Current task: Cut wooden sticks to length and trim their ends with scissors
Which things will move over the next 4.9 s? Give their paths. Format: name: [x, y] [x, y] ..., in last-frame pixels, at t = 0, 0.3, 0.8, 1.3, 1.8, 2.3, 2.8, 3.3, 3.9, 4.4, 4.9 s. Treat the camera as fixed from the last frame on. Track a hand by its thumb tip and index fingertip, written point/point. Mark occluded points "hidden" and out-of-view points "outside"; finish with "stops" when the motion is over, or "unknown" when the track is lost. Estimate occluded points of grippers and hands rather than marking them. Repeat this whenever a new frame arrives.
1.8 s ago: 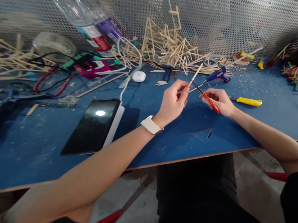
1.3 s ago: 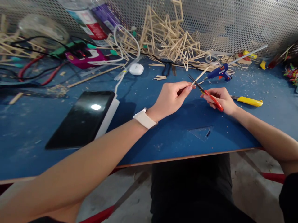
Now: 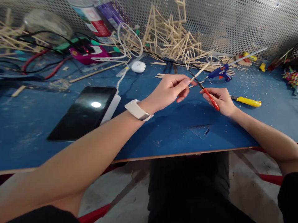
left hand: [194, 80]/[190, 92] [197, 81]/[192, 94] [192, 83]/[188, 95] [190, 79]/[186, 91] [196, 81]/[189, 93] [190, 82]/[187, 92] [193, 87]/[193, 88] [191, 87]/[191, 89] [195, 86]/[196, 87] [194, 86]/[193, 92] [191, 86]/[193, 89]
right hand: [201, 94]/[199, 97] [202, 95]/[199, 96] [202, 95]/[200, 96] [201, 95]/[199, 95] [202, 96]/[199, 94] [200, 97]/[201, 94] [199, 102]/[201, 97] [199, 96]/[198, 98] [199, 97]/[198, 94] [198, 100]/[198, 94] [198, 99]/[198, 94]

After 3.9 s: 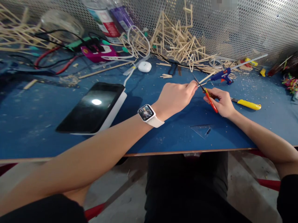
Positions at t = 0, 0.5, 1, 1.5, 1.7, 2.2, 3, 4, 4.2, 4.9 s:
left hand: [198, 87]/[199, 89] [197, 87]/[196, 93] [195, 88]/[195, 90] [193, 88]/[193, 88] [192, 87]/[192, 87] [195, 85]/[193, 92] [195, 84]/[190, 94] [195, 84]/[195, 92] stops

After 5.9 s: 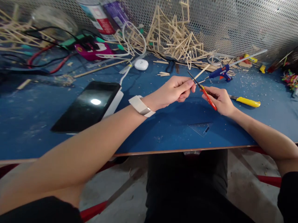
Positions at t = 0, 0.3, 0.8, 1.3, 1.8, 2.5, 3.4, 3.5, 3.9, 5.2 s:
left hand: [200, 81]/[192, 93] [192, 81]/[191, 91] [191, 79]/[192, 88] [191, 84]/[192, 90] [197, 80]/[193, 91] [192, 85]/[191, 92] [191, 83]/[187, 91] [191, 83]/[187, 91] [197, 81]/[195, 92] [191, 79]/[193, 83]
right hand: [200, 95]/[196, 91] [200, 95]/[197, 93] [199, 97]/[199, 95] [197, 97]/[198, 97] [198, 96]/[197, 94] [198, 97]/[201, 100] [199, 95]/[203, 103] [199, 95]/[201, 101] [202, 94]/[199, 94] [202, 92]/[199, 93]

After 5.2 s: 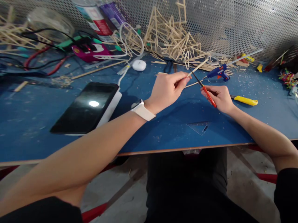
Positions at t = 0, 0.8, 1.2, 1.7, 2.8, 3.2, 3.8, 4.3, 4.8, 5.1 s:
red and yellow scissors: [204, 89] [203, 91] [202, 91] [202, 90] [202, 89] [202, 89] [202, 90] [203, 89] [200, 94] [199, 101]
thin wooden stick: [191, 72] [191, 76] [191, 74] [191, 73] [190, 73] [189, 71] [188, 70] [188, 68] [181, 62] [193, 76]
left hand: [189, 78]/[190, 83] [192, 78]/[188, 90] [186, 79]/[184, 87] [187, 79]/[184, 88] [186, 77]/[188, 84] [187, 74]/[187, 78] [183, 71]/[183, 77] [182, 72]/[183, 78] [182, 66]/[179, 73] [189, 78]/[188, 81]
right hand: [200, 92]/[197, 93] [198, 93]/[198, 96] [197, 94]/[198, 97] [200, 93]/[197, 91] [201, 92]/[198, 89] [200, 93]/[197, 92] [198, 93]/[197, 93] [200, 92]/[197, 92] [201, 97]/[199, 95] [205, 106]/[200, 98]

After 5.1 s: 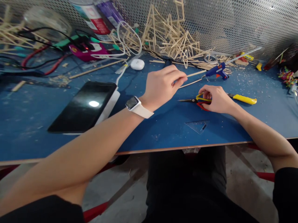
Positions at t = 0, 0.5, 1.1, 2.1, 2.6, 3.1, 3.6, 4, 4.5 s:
thin wooden stick: [191, 75] [197, 93] [199, 97] [201, 95] [198, 92] [200, 101] [197, 96] [171, 77] [160, 76]
left hand: [187, 77]/[186, 80] [195, 94]/[192, 96] [198, 99]/[195, 102] [201, 99]/[200, 102] [194, 94]/[197, 96] [196, 100]/[197, 102] [197, 97]/[196, 99] [171, 70]/[170, 70] [162, 68]/[161, 74]
right hand: [204, 105]/[199, 97] [198, 95]/[199, 97] [197, 95]/[204, 105] [203, 92]/[209, 107] [198, 92]/[204, 100] [192, 108]/[200, 101] [197, 97]/[202, 97] [197, 97]/[200, 100] [201, 91]/[205, 96]

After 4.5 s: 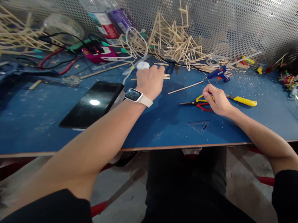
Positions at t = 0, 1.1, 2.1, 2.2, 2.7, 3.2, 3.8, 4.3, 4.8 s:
thin wooden stick: [164, 78] [164, 80] [165, 80] [164, 81] [165, 80] [167, 82] [182, 86] [188, 93] [188, 94]
left hand: [165, 70]/[165, 76] [168, 71]/[164, 72] [162, 79]/[164, 82] [160, 80]/[164, 78] [160, 79]/[161, 79] [163, 81]/[165, 83] [188, 83]/[192, 82] [192, 90]/[197, 90] [189, 92]/[194, 92]
right hand: [203, 93]/[206, 97] [196, 103]/[199, 104] [196, 103]/[200, 105] [196, 103]/[199, 105] [196, 104]/[199, 105] [196, 104]/[198, 106] [235, 96]/[223, 109] [244, 96]/[222, 116] [208, 95]/[212, 105]

